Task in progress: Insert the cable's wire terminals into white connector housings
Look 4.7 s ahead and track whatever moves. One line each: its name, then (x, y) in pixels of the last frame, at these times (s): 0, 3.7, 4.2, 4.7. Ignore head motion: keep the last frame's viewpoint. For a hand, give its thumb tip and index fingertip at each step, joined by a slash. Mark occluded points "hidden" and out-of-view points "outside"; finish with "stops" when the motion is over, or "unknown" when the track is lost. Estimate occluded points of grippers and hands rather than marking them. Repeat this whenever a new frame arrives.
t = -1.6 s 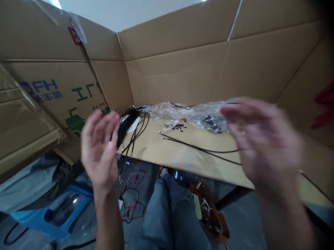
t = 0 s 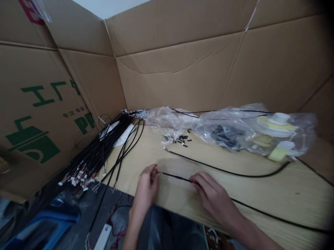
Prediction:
black cable with white connector and loose terminals: (240, 203) hidden hidden outside
black cable with white end connectors: (230, 173) (230, 173) (209, 172) (191, 172)
left hand: (160, 171)/(158, 166) (150, 170)/(146, 175) (147, 166)/(145, 164) (181, 168)/(177, 163)

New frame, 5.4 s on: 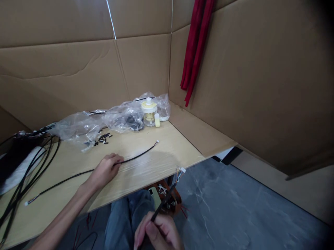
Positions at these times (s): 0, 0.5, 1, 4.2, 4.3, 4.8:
black cable with white connector and loose terminals: (161, 206) (163, 184) (156, 180) (161, 184) (159, 185) (157, 185)
black cable with white end connectors: (97, 169) (104, 171) stops
left hand: (127, 162)/(126, 162) (163, 181)/(166, 181) (155, 181)/(158, 180) (160, 177)/(157, 184) (160, 178)/(157, 185) (157, 180)/(158, 184)
right hand: (148, 220)/(136, 243) (112, 231)/(103, 246) unknown

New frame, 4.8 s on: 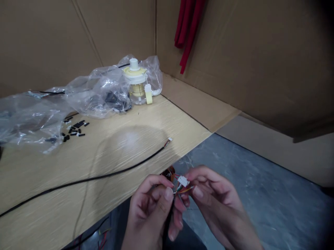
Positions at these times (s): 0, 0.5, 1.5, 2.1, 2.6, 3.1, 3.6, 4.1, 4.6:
black cable with white connector and loose terminals: (175, 196) (177, 195) (183, 191) (182, 189) (185, 196) (191, 209) (190, 207) (187, 218) (176, 201)
left hand: (173, 187)/(173, 188) (185, 191)/(173, 189) (194, 196)/(189, 189) (187, 196)/(186, 201) (186, 202)/(190, 202) (189, 211)/(199, 214) (189, 216)/(201, 221) (189, 221)/(192, 233) (156, 205)/(162, 198)
right hand: (192, 187)/(187, 181) (190, 187)/(193, 183) (195, 195)/(215, 198) (197, 191)/(201, 178) (193, 184)/(188, 180) (197, 195)/(192, 192) (198, 193)/(191, 187) (199, 205)/(190, 198) (186, 193)/(182, 189)

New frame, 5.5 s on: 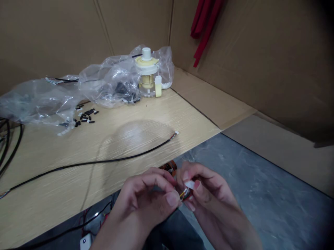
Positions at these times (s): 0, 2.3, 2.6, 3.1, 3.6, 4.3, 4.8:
black cable with white connector and loose terminals: (184, 195) (184, 186) (181, 179) (167, 195) (164, 194) (162, 196) (160, 196)
left hand: (179, 189)/(178, 196) (178, 183)/(176, 188) (169, 182)/(178, 181) (168, 184)/(178, 189) (174, 182)/(182, 190) (177, 180)/(178, 189) (167, 168)/(170, 175)
right hand: (193, 183)/(188, 180) (193, 176)/(189, 175) (190, 173)/(187, 168) (190, 176)/(188, 179) (192, 178)/(190, 179) (193, 175)/(191, 176) (188, 174)/(187, 177)

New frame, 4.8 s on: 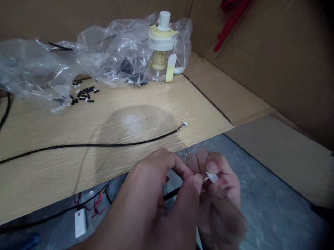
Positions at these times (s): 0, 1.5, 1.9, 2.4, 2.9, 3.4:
black cable with white connector and loose terminals: (173, 194) (192, 176) (195, 179) (194, 177) (196, 181) (193, 181)
right hand: (213, 173)/(209, 175) (201, 171)/(195, 169) (205, 173)/(195, 172) (205, 175)/(194, 175) (205, 175)/(198, 178) (203, 173)/(200, 178)

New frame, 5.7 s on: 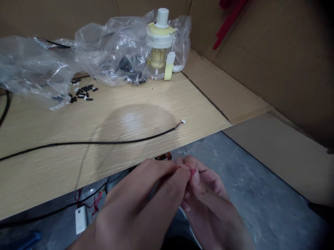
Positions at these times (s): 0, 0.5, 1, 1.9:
black cable with white connector and loose terminals: (190, 175) (191, 179) (188, 188) (184, 195)
left hand: (174, 184)/(196, 177) (177, 204)/(205, 181) (180, 188)/(188, 180) (177, 197)/(182, 199)
right hand: (189, 173)/(189, 177) (191, 175)/(189, 185) (194, 177)/(196, 185) (194, 185)/(195, 186)

